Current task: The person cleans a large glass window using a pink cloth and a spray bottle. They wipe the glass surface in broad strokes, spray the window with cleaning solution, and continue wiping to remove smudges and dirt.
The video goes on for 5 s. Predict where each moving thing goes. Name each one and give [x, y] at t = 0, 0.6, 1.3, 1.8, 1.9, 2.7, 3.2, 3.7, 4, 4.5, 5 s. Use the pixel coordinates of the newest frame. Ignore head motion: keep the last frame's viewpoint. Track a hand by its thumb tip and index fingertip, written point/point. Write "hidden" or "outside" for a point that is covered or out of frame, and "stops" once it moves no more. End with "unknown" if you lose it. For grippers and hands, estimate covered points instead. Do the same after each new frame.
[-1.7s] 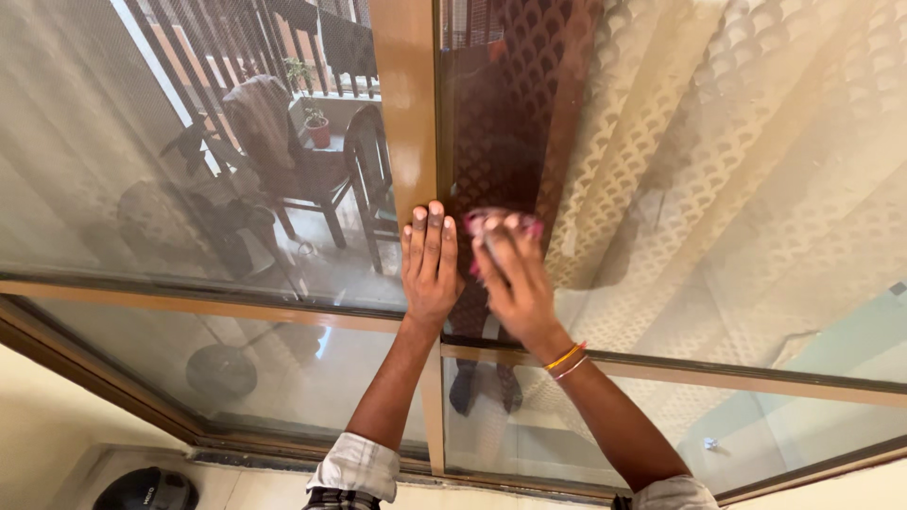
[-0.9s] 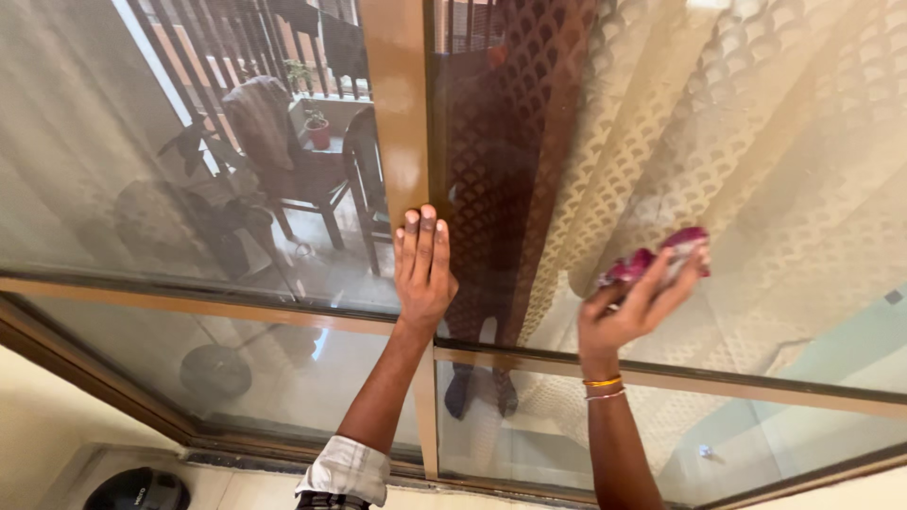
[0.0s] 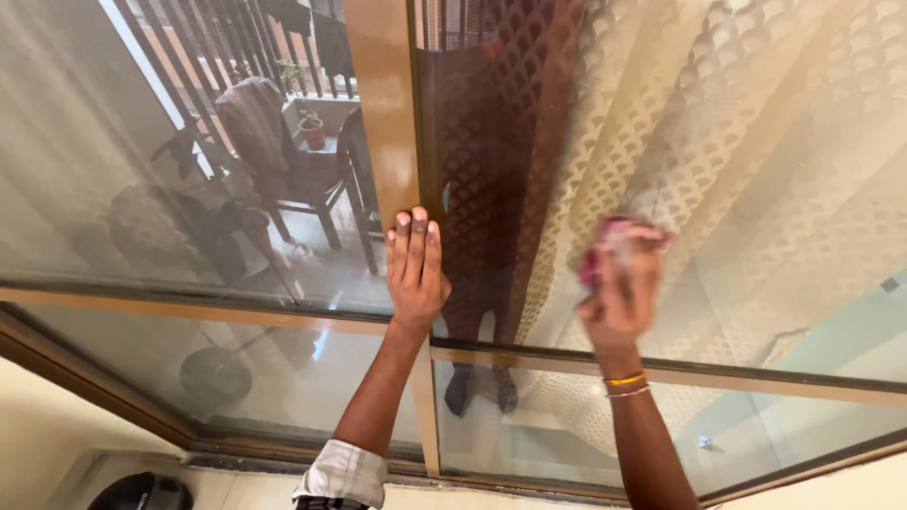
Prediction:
pink checked cloth: [621, 246] [495, 285] [732, 254] [525, 298] [499, 288] [555, 312] [471, 266] [544, 281] [571, 195] [534, 192] [704, 235]
left hand: [424, 250]/[432, 220] [444, 254]/[436, 222] [444, 256]/[435, 224] [445, 260]/[435, 225] [444, 260]/[434, 225] [439, 267]/[432, 229] [428, 273]/[422, 234] [434, 265]/[429, 230] [439, 260]/[429, 230] [527, 253]/[522, 211] [659, 263]/[693, 237]
right hand: [601, 279]/[603, 241] [489, 308]/[480, 283] [716, 260]/[757, 234] [509, 319]/[513, 291] [483, 315]/[485, 284] [542, 334]/[536, 310] [458, 297]/[453, 275] [531, 304]/[524, 281] [550, 236]/[555, 193] [540, 234]/[531, 201] [655, 254]/[718, 232]

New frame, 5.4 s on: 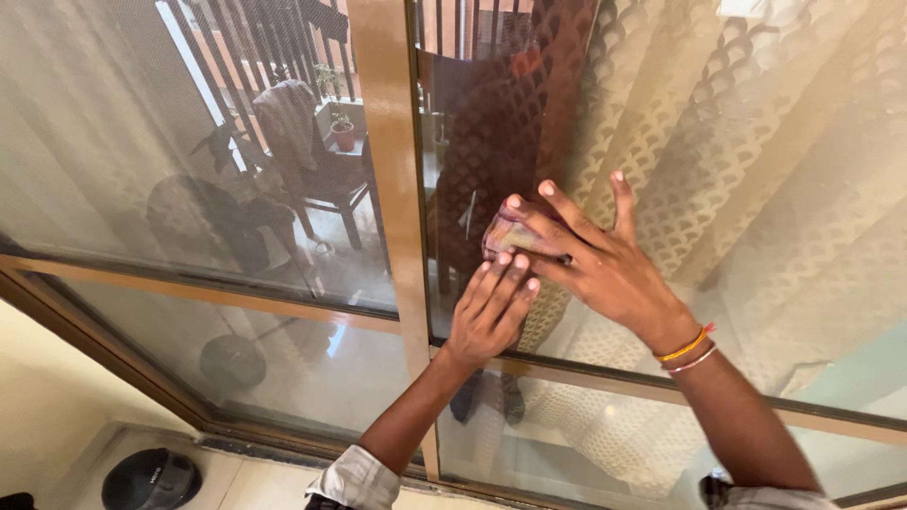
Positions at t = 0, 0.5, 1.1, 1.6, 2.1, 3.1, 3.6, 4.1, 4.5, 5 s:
pink checked cloth: [522, 237] [517, 250] [568, 247] [558, 251] [543, 230] [556, 227] [634, 203] [570, 201] [533, 203] [639, 190]
left hand: [523, 292]/[535, 276] [510, 272]/[525, 251] [521, 277]/[536, 255] [507, 268]/[515, 258] [522, 247]/[527, 218] [536, 247]/[539, 214] [621, 233]/[628, 186] [551, 226]/[548, 186] [519, 223]/[505, 186] [616, 218]/[646, 180]
right hand: [550, 268]/[525, 250] [540, 281]/[538, 257] [594, 242]/[591, 243] [614, 247]/[613, 245] [577, 249]/[562, 225] [547, 241]/[552, 206] [626, 215]/[658, 171] [559, 215]/[572, 170] [529, 217]/[523, 176] [615, 197]/[674, 165]

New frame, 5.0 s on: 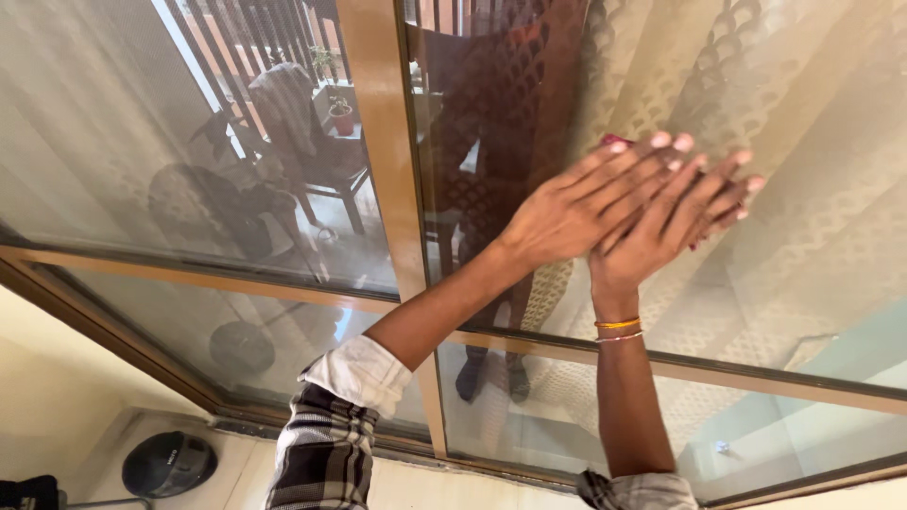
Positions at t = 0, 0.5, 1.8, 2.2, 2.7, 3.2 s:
pink checked cloth: [663, 181] [610, 209] outside outside outside outside
left hand: [634, 209]/[668, 170] [567, 220]/[571, 195] outside outside outside outside
right hand: [636, 187]/[702, 155] [593, 206]/[586, 196] outside outside outside outside

